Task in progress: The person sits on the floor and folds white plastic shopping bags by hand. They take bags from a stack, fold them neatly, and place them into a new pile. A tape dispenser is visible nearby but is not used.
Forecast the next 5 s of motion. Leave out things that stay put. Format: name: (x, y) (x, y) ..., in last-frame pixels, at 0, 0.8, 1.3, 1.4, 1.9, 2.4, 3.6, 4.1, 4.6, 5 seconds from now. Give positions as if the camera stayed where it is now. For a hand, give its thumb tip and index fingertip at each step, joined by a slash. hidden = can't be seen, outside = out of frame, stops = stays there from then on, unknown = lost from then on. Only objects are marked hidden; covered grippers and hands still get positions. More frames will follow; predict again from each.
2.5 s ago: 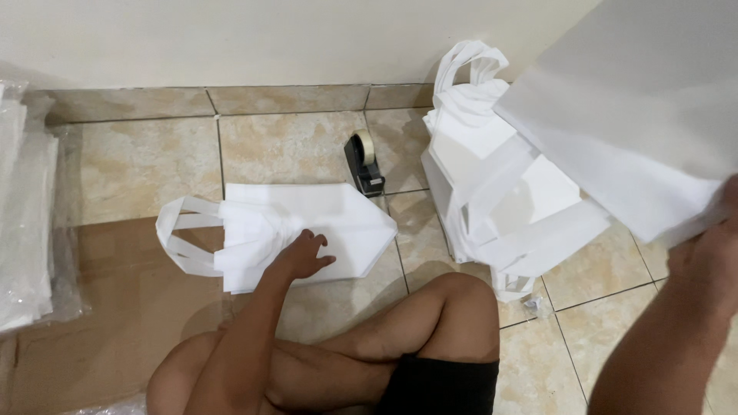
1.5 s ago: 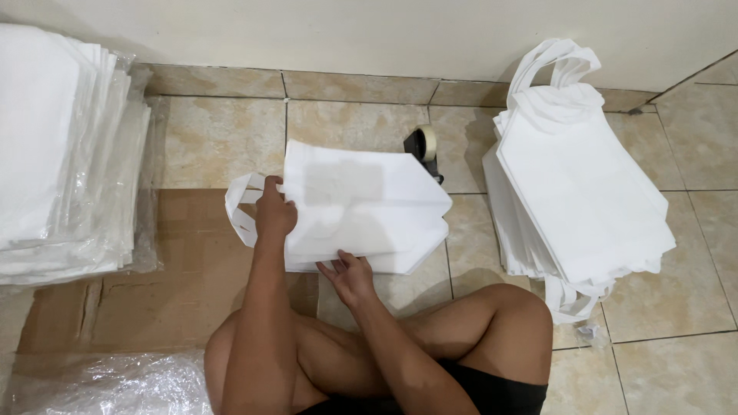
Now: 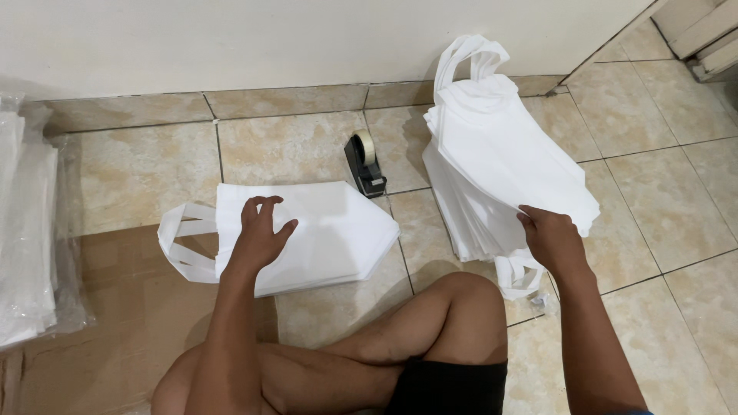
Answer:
white tote bag: (519, 167) (521, 165) (567, 154) (606, 127) (590, 168) (295, 300) (305, 237) (307, 232) (318, 242) (318, 242)
left hand: (294, 230)/(281, 209) (294, 233)/(286, 216) (294, 233)/(286, 218) (295, 233)/(288, 218) (346, 265)/(344, 235) (317, 268)/(308, 226) (234, 241)/(217, 226) (235, 249)/(213, 219) (313, 228)/(317, 210) (371, 251)/(379, 236)
right hand: (526, 224)/(523, 218) (571, 217)/(563, 204) (666, 195)/(660, 183) (699, 195)/(692, 182) (611, 231)/(646, 208) (364, 284)/(388, 259) (377, 237)/(407, 202) (369, 258)/(381, 230) (382, 251)/(388, 231) (471, 233)/(485, 200)

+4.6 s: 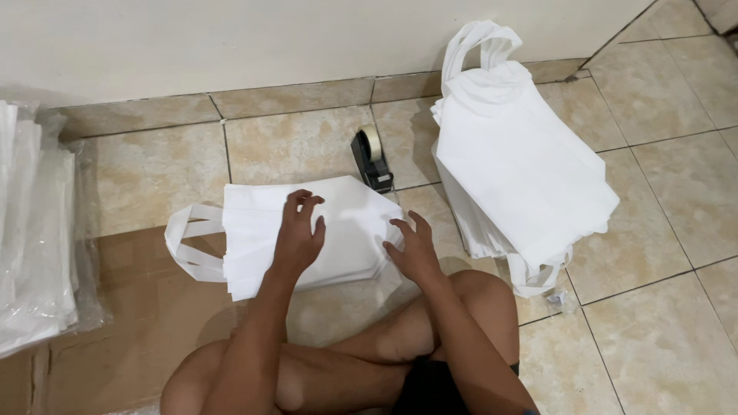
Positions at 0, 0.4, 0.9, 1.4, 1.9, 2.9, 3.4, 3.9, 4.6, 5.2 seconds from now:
white tote bag: (525, 173) (525, 173) (547, 165) (709, 134) (441, 189) (310, 226) (311, 228) (309, 230) (304, 230) (315, 225)
left hand: (318, 226)/(321, 208) (376, 249)/(383, 234) (477, 238)/(465, 219) (469, 215)/(441, 208) (270, 219)/(257, 196) (297, 252)/(282, 216) (275, 265)/(265, 231) (267, 267)/(273, 255) (262, 257)/(262, 232) (271, 279)/(270, 257)
right hand: (388, 249)/(395, 228) (481, 229)/(495, 195) (540, 211)/(533, 197) (639, 248)/(635, 230) (479, 248)/(498, 213) (375, 261)/(375, 239) (382, 266)/(381, 243) (304, 239)/(318, 217) (365, 201)/(369, 182) (387, 189)/(393, 174)

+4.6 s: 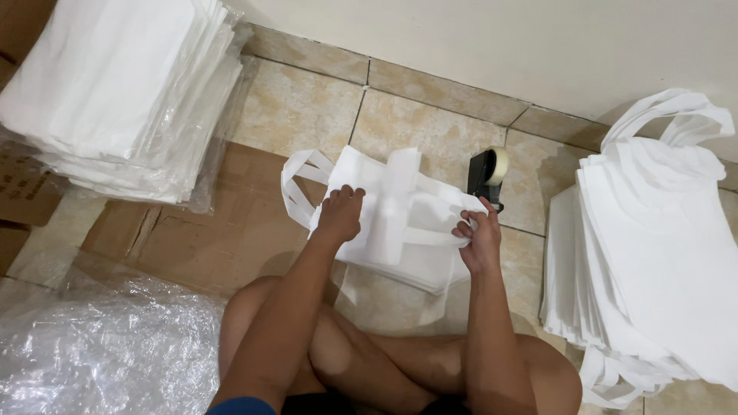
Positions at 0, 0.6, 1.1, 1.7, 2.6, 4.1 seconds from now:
white tote bag: (398, 219) (409, 219) (409, 222) (411, 222) (419, 228) (421, 230)
left hand: (352, 224)/(362, 203) (349, 248)/(356, 227) (406, 227)/(403, 209) (355, 238)/(362, 206) (398, 224)/(396, 204) (366, 204)/(356, 188)
right hand: (472, 222)/(482, 205) (499, 220)/(510, 208) (460, 203)/(444, 195) (489, 218)/(499, 208) (456, 207)/(451, 197) (474, 215)/(480, 202)

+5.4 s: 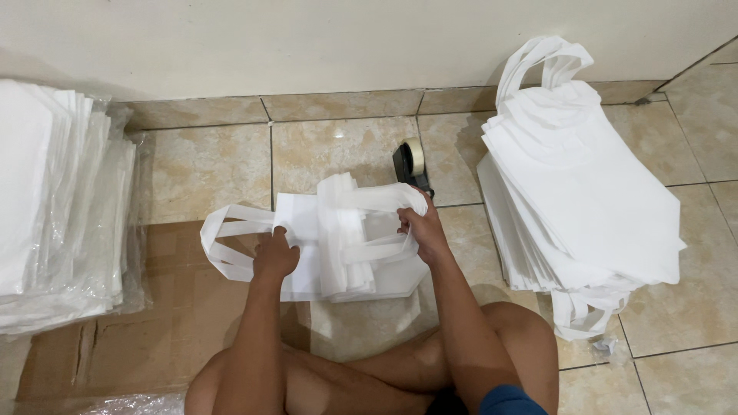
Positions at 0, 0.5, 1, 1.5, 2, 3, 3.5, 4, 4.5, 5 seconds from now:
white tote bag: (363, 242) (352, 244) (348, 248) (342, 249) (344, 248) (366, 256) stops
white tote bag: (588, 190) (588, 190) (588, 190) (588, 190) (588, 190) (588, 190) (588, 190) (608, 209) (554, 256) (435, 249)
left hand: (296, 252)/(283, 237) (259, 214)/(259, 227) (281, 224)/(255, 213) (281, 231)/(267, 222) (342, 272)/(323, 244) (369, 249)/(365, 232) (390, 267)/(392, 254) (390, 258)/(391, 247) (465, 400)/(470, 286) (333, 281)/(329, 265)
right hand: (401, 217)/(407, 194) (365, 232)/(385, 195) (406, 242)/(426, 222) (403, 242)/(415, 224) (401, 240)/(414, 221) (548, 247)/(551, 238) (548, 248)/(569, 226) (576, 261)/(576, 249) (609, 288)/(599, 270) (532, 248)/(556, 224)

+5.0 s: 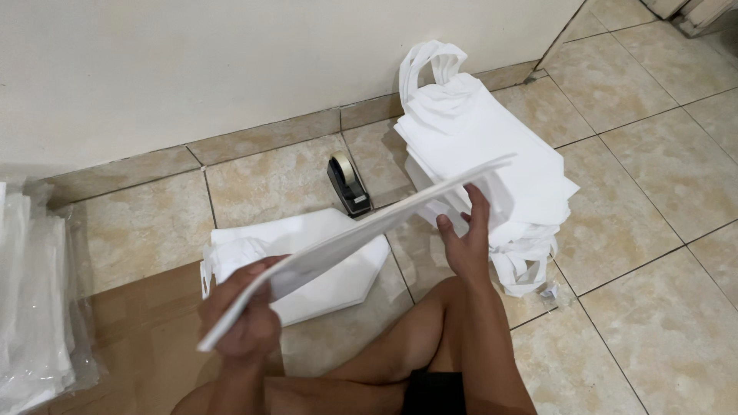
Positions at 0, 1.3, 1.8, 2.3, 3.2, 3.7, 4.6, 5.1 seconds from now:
white tote bag: (352, 240) (166, 221) (248, 263) (283, 264) (283, 268) (276, 273) (243, 262) (243, 262)
left hand: (256, 289)/(251, 275) (71, 264)/(52, 251) (190, 295)/(174, 297) (232, 295)/(202, 279) (233, 291)/(207, 276) (242, 289)/(219, 266) (300, 278)/(291, 240) (313, 294)/(305, 254)
right hand: (445, 222)/(460, 196) (326, 220)/(313, 209) (330, 255)/(335, 245) (365, 259)/(373, 248) (365, 248)/(372, 226) (361, 244)/(367, 233) (466, 209)/(475, 189) (500, 183)/(499, 180)

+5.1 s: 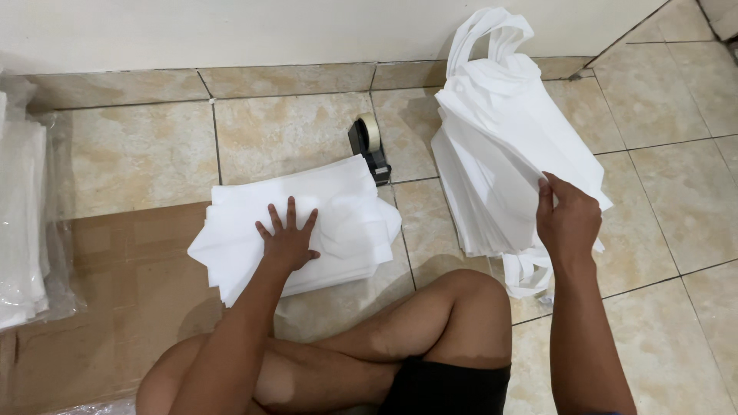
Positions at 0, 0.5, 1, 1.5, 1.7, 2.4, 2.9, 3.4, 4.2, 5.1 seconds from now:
white tote bag: (530, 150) (514, 174) (367, 226) (294, 163) (302, 197) (296, 235) (304, 234) (304, 234) (304, 234) hidden
white tote bag: hidden hidden (530, 157) (530, 157) (530, 157) (530, 157) (530, 157) (540, 166) (473, 249) (307, 256)
left hand: (318, 261)/(316, 218) (382, 290)/(380, 205) (257, 235)/(263, 207) (186, 196)/(187, 181) (196, 217)/(178, 199) (210, 255)/(192, 237) (330, 224)/(327, 202) (448, 252)/(447, 229) (438, 248)/(460, 219) (241, 238)/(251, 216)
right hand: (547, 187)/(545, 183) (582, 217)/(579, 210) (606, 206)/(587, 204) (418, 226)/(430, 202) (409, 199)/(399, 201) (380, 223)/(387, 206) (493, 209)/(501, 194) (520, 221)/(521, 218) (723, 241)/(679, 238) (394, 215)/(394, 215)

